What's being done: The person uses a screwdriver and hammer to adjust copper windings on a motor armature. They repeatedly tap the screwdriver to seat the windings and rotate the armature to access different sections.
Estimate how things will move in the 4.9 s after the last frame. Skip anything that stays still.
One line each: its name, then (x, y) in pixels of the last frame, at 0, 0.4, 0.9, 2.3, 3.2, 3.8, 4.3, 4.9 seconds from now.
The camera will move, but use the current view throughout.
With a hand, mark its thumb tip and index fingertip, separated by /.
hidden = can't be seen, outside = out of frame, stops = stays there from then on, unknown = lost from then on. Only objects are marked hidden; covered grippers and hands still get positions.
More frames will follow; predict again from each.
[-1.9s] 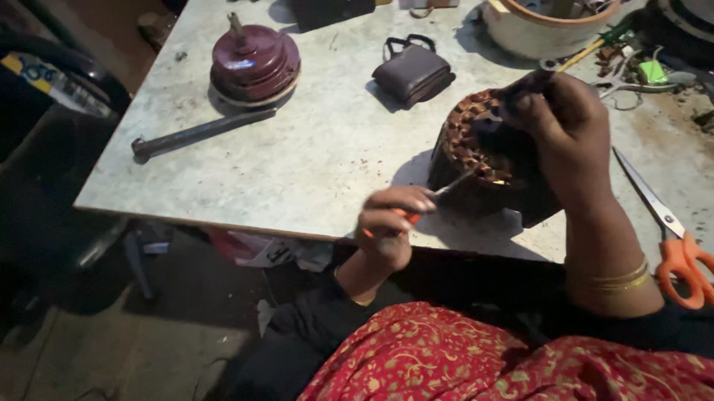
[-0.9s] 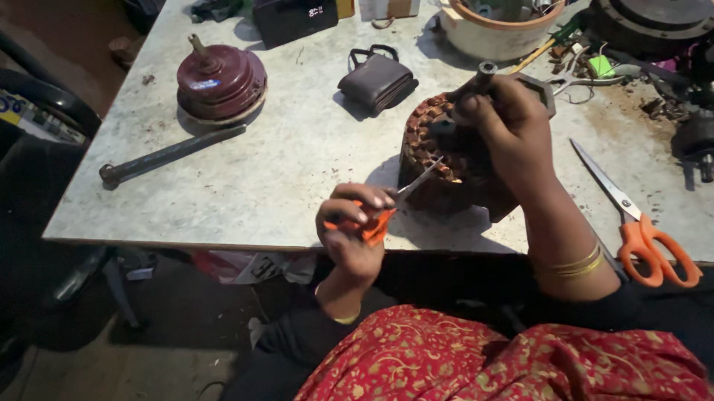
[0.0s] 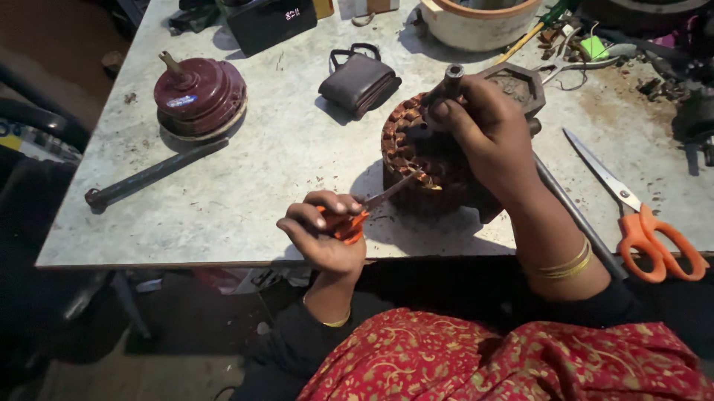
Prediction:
small orange-handled scissors: (363, 209) (364, 213) (373, 216) (377, 209) (370, 206) (364, 208) stops
claw hammer: (557, 195) (557, 195) (557, 195) (557, 195) (548, 187) (582, 170) (498, 193) (619, 166)
left hand: (280, 224)/(320, 220) (288, 242)/(323, 230) (309, 254)/(339, 232) (302, 240)/(338, 226) (278, 228)/(331, 228) (283, 218)/(331, 222) (286, 216)/(330, 223) (297, 219)/(335, 230)
right hand: (444, 108)/(441, 96) (441, 110)/(442, 93) (444, 107)/(441, 95) (441, 109)/(443, 101) (583, 247)/(613, 214) (595, 225)/(601, 187) (559, 278)/(553, 210) (615, 278)/(636, 210)

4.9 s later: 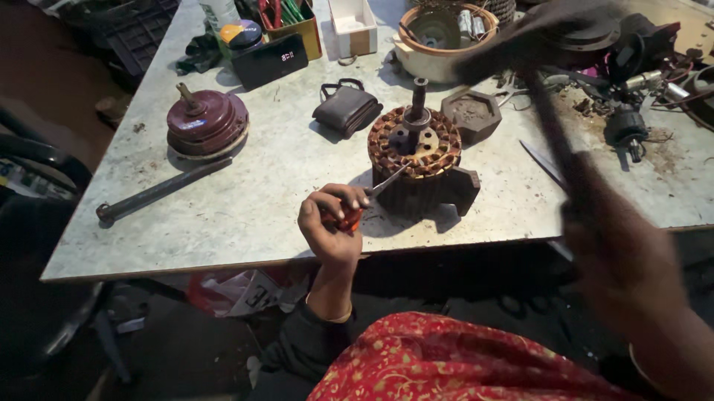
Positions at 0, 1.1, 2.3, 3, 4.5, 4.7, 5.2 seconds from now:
small orange-handled scissors: (365, 197) (366, 199) (366, 202) (366, 197) (367, 203) (374, 201) (378, 206)
claw hammer: (557, 139) (484, 188) hidden (476, 178) (488, 179) (577, 154) (521, 164)
left hand: (307, 203)/(338, 214) (279, 236)/(341, 215) (284, 236)/(346, 218) (282, 229)/(343, 216) (303, 218)/(346, 223) (324, 214)/(357, 223) (381, 229)/(370, 240)
right hand: (568, 231)/(576, 178) (512, 245)/(512, 236) (558, 243)/(561, 190) (530, 247)/(520, 203) (548, 248)/(533, 206) (569, 241)/(566, 191) (555, 240)/(552, 189)

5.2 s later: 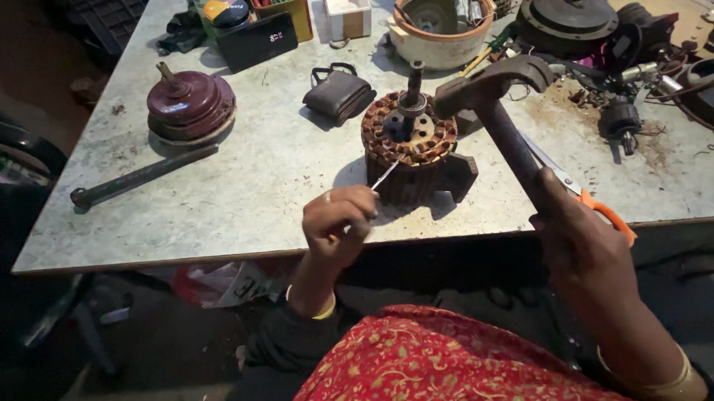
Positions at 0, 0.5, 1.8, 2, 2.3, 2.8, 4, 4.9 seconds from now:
small orange-handled scissors: (369, 193) (348, 195) (414, 251) (413, 243) (407, 251) (370, 240) (346, 187) (344, 170)
claw hammer: (514, 150) (484, 163) (514, 180) stops
left hand: (372, 216)/(361, 227) (281, 183)/(302, 210) (389, 282)/(406, 262) (373, 270)/(395, 258) (364, 265)/(386, 257) (319, 259)/(345, 247) (311, 208)/(337, 196) (327, 191)/(344, 189)
right hand: (546, 227)/(544, 176) (509, 231)/(515, 185) (414, 279)/(408, 261) (406, 280)/(401, 264) (417, 285)/(415, 270) (448, 115)/(451, 78) (457, 126)/(477, 83) (455, 149)/(453, 123)

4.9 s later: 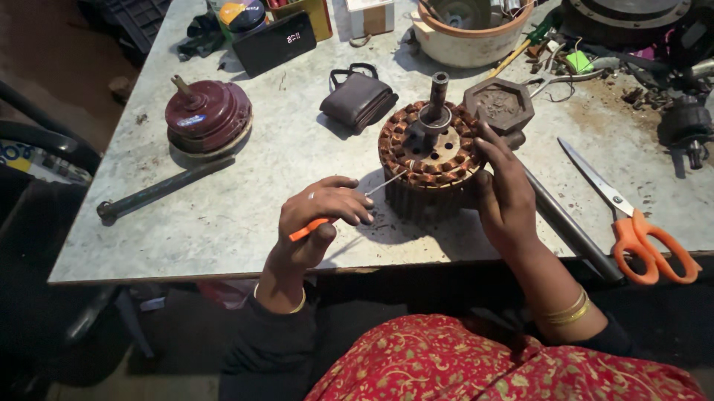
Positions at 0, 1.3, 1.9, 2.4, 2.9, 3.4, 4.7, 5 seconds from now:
small orange-handled scissors: (351, 204) (363, 209) (368, 210) (366, 213) (368, 214) (364, 209) stops
left hand: (330, 232)/(353, 221) (321, 218)/(350, 215) (324, 233)/(349, 228) (310, 221)/(338, 219) (360, 255)/(373, 235) (294, 225)/(353, 224) (306, 218)/(334, 213) (322, 226)/(341, 214)

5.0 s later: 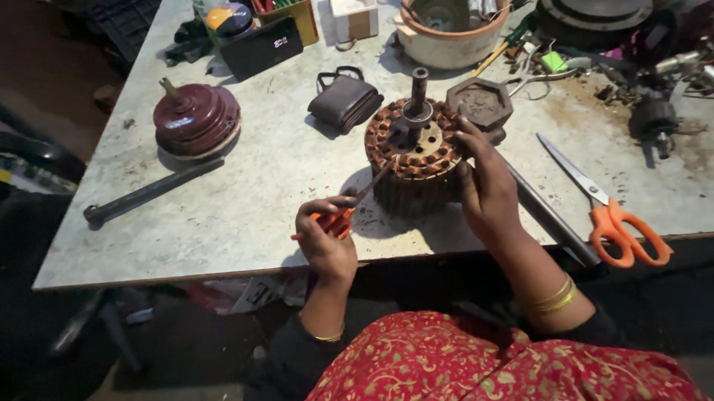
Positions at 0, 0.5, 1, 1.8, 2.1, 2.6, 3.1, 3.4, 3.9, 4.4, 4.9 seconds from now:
small orange-handled scissors: (350, 204) (350, 196) (352, 198) (352, 201) (353, 197) (349, 194) (338, 177) (341, 180) (351, 195) (344, 178) (337, 175)
left hand: (313, 218)/(331, 207) (309, 203)/(346, 198) (306, 207)/(332, 208) (331, 234)/(352, 211) (310, 212)/(333, 210) (308, 193)/(335, 199) (307, 175)/(334, 183) (302, 171)/(328, 179) (307, 197)/(331, 202) (304, 181)/(327, 194) (293, 166)/(315, 186)
right hand: (463, 161)/(459, 133) (464, 161)/(462, 133) (463, 160)/(462, 131) (454, 163)/(458, 130) (454, 161)/(458, 129) (457, 163)/(458, 130) (458, 163)/(458, 131) (456, 163)/(458, 131) (461, 165)/(461, 129) (454, 166)/(459, 129) (451, 178)/(463, 135)

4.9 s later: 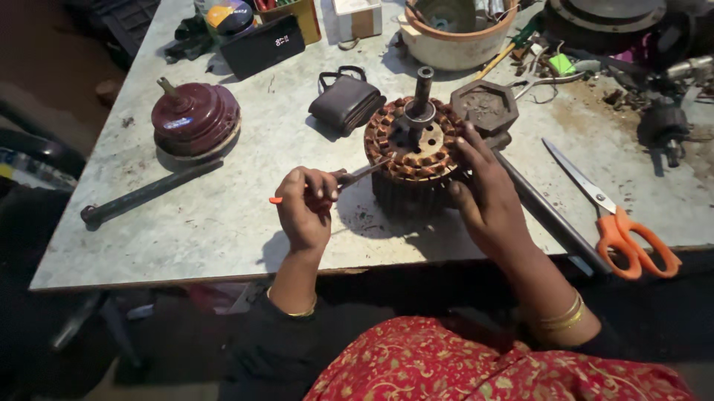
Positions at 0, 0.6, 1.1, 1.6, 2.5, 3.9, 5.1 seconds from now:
small orange-handled scissors: (338, 183) (336, 188) (336, 191) (334, 193) stops
claw hammer: (531, 194) (523, 184) (516, 166) (546, 123) (621, 103) (468, 180) (593, 119)
left hand: (293, 173)/(315, 193) (293, 181)/(317, 199) (296, 184)/(319, 203) (293, 183)/(317, 200) (299, 185)/(321, 201) (298, 180)/(320, 199) (289, 188)/(315, 198)
right hand: (454, 187)/(465, 144) (533, 204)/(538, 184) (527, 245)/(551, 180) (527, 220)/(547, 132) (553, 205)/(577, 132) (456, 218)/(435, 146) (540, 172)/(560, 97)

